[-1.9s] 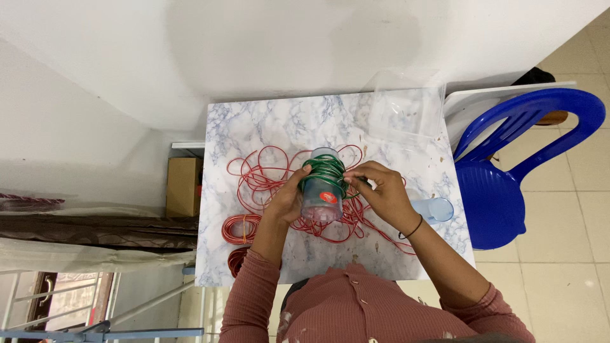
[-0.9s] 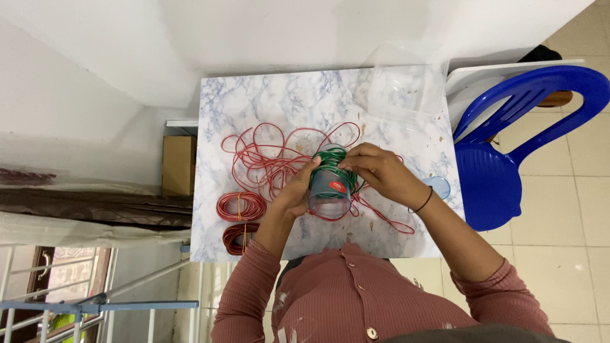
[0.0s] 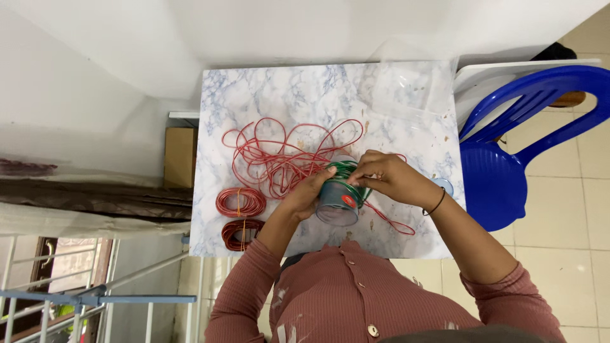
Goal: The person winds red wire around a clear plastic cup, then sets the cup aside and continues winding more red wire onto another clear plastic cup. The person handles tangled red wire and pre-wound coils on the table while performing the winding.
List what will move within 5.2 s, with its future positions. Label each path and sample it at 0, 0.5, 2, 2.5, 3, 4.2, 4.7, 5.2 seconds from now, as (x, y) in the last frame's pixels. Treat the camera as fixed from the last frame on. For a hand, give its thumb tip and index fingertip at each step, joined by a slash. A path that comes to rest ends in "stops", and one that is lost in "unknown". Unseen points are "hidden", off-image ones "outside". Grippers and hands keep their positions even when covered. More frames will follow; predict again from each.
plastic cup wrapped in green wire: (340, 190) (330, 179) (311, 155) (298, 151) (295, 134) (266, 86) stops
long tangled red wire: (286, 165) (286, 165) (286, 165) (286, 165) (286, 165) (286, 165) (286, 165) (318, 180)
left hand: (333, 166)/(347, 174) (320, 158)/(331, 164) (310, 146)/(291, 141) (302, 151)/(268, 135) (313, 144)/(272, 125) (295, 101)/(247, 88) (298, 179)/(292, 169) (289, 198)/(288, 195)
right hand: (359, 186)/(350, 182) (347, 167)/(341, 162) (331, 180)/(334, 159) (333, 181)/(336, 174) (341, 179)/(350, 155) (349, 177)/(356, 164) (342, 202)/(350, 177) (361, 216)/(367, 196)

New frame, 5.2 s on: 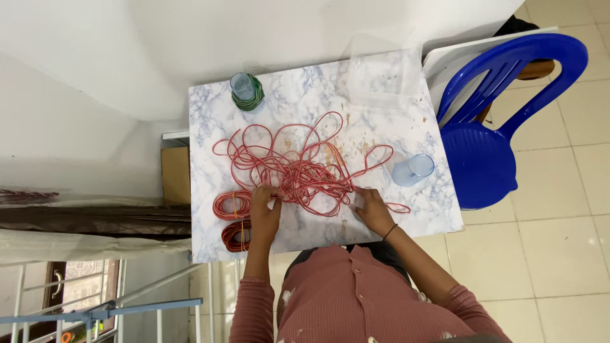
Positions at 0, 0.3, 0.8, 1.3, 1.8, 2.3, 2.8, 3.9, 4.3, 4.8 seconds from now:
clear bluish plastic cup: (413, 170) (413, 170) (413, 170) (413, 170) (413, 170) (414, 182) (408, 174) (337, 181) (340, 172) (355, 156)
long tangled red wire: (299, 174) (299, 178) (298, 171) (293, 174) (296, 185) (299, 186) (295, 183) (281, 174) (282, 175) (290, 175)
left hand: (280, 199)/(279, 196) (280, 201)/(277, 192) (316, 200)/(310, 190) (300, 199)/(296, 189) (224, 175)/(222, 172) (238, 159)/(236, 160) (224, 163)/(221, 164) (317, 190)/(323, 191) (326, 196)/(330, 194) (316, 191)/(314, 185)
right hand: (354, 209)/(358, 188) (359, 210)/(363, 191) (372, 207)/(373, 203) (374, 210)/(374, 204) (407, 184)/(411, 176) (412, 195)/(432, 175) (390, 184)/(407, 172) (345, 207)/(350, 161) (346, 199)/(352, 156) (354, 186)/(375, 143)

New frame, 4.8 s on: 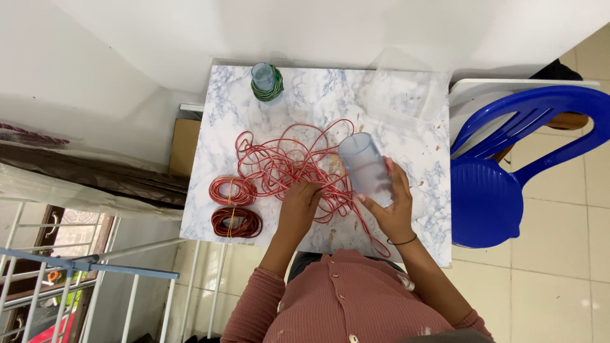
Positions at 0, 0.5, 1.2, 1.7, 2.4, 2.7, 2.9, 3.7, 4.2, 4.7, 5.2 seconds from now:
clear bluish plastic cup: (366, 168) (376, 160) (374, 153) (325, 212) (371, 171) (406, 145) (391, 149) (346, 198) (404, 149) (384, 150) (391, 143)
long tangled red wire: (297, 171) (301, 175) (305, 174) (310, 179) (307, 179) (314, 185) (314, 187) (310, 206) (319, 195) stops
left hand: (320, 193)/(319, 187) (342, 199)/(344, 203) (332, 202)/(332, 187) (321, 178)/(326, 175) (322, 186)/(324, 177) (322, 185)/(320, 185) (343, 196)/(340, 206) (330, 177)/(337, 174) (332, 188)/(328, 179) (335, 195)/(336, 197) (329, 180)/(329, 172)
right hand: (359, 197)/(389, 158) (366, 186)/(397, 156) (374, 177)/(381, 149) (339, 235)/(332, 203) (374, 200)/(391, 169) (393, 169)/(428, 147) (380, 170)/(406, 148) (360, 220)/(355, 182) (407, 178)/(416, 146) (375, 171)/(400, 148) (390, 167)/(394, 146)

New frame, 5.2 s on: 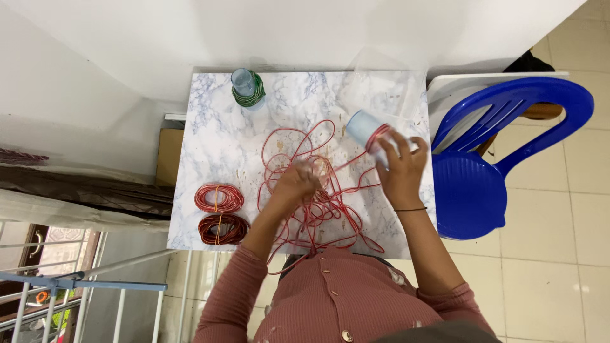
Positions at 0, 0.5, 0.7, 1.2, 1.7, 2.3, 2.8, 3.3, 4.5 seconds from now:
clear bluish plastic cup: (374, 136) (331, 195) (331, 203) (385, 140) (378, 137) (340, 180) (358, 202) (390, 146) (447, 123)
long tangled red wire: (308, 195) (300, 201) (298, 192) (304, 193) (303, 189) (304, 197) (300, 176) (305, 181) (303, 176)
left hand: (317, 177)/(316, 169) (328, 155)/(329, 152) (337, 161)/(337, 162) (334, 180)/(335, 175) (334, 186)/(329, 181) (316, 161)/(324, 161) (340, 186)/(342, 179) (337, 194)/(333, 184) (354, 177)/(358, 167)
right hand: (375, 161)/(378, 140) (349, 216)/(336, 190) (349, 224)/(339, 190) (389, 169)/(399, 139) (367, 160)/(395, 136) (354, 200)/(342, 170) (381, 213)/(362, 184) (416, 161)/(393, 133) (464, 146)/(459, 111)

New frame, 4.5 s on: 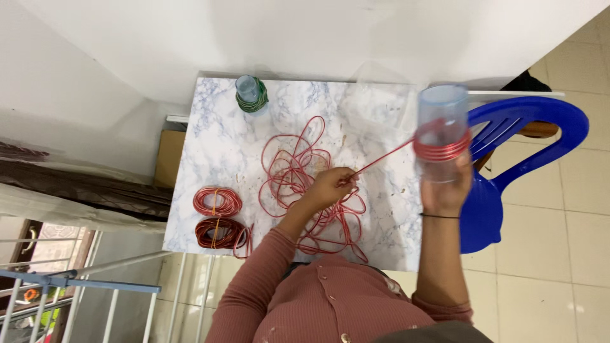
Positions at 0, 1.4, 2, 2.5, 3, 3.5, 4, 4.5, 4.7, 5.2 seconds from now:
clear bluish plastic cup: (442, 133) (329, 214) (410, 167) (433, 153) (455, 157) (385, 155) (339, 193) (355, 188) (371, 175) (429, 144)
long tangled red wire: (301, 183) (301, 166) (300, 167) (288, 166) (294, 161) (294, 166) (286, 159) (290, 168) (289, 172) (288, 176)
left hand: (352, 184)/(356, 175) (299, 132)/(305, 131) (311, 173)/(305, 145) (268, 185)/(246, 138) (388, 158)/(396, 150) (332, 179)/(334, 173) (336, 166)/(343, 163) (329, 196)/(334, 189) (319, 180)/(321, 178) (271, 182)/(275, 178)
right hand: (459, 156)/(454, 122) (348, 229)/(331, 197) (433, 188)/(412, 150) (449, 180)/(450, 139) (469, 186)/(472, 139) (384, 170)/(403, 154) (349, 199)/(349, 179) (382, 201)/(356, 173) (397, 191)/(374, 161) (444, 170)/(448, 130)

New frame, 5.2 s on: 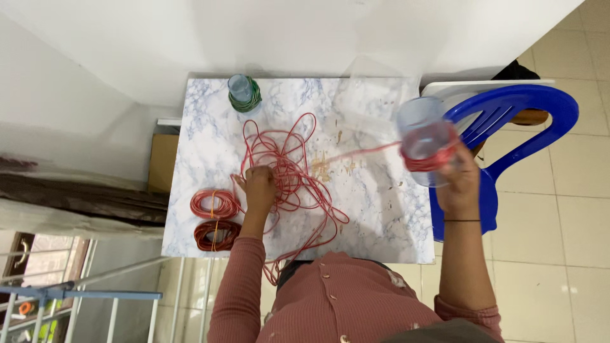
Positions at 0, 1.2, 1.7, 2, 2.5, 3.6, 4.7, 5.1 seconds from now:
clear bluish plastic cup: (428, 141) (354, 165) (374, 146) (373, 146) (345, 189) (417, 136) (362, 183) (464, 131)
left hand: (269, 181)/(273, 177) (339, 179)/(343, 174) (337, 172)/(333, 167) (343, 177)/(340, 175) (333, 181)/(341, 175) (285, 175)/(285, 172) (329, 186)/(327, 179) (295, 190)/(293, 184)
right hand: (444, 166)/(447, 127) (364, 186)/(370, 157) (371, 170)/(394, 143) (367, 164)/(391, 143) (353, 204)/(348, 176) (419, 155)/(440, 135) (391, 193)/(377, 176) (485, 166)/(490, 117)

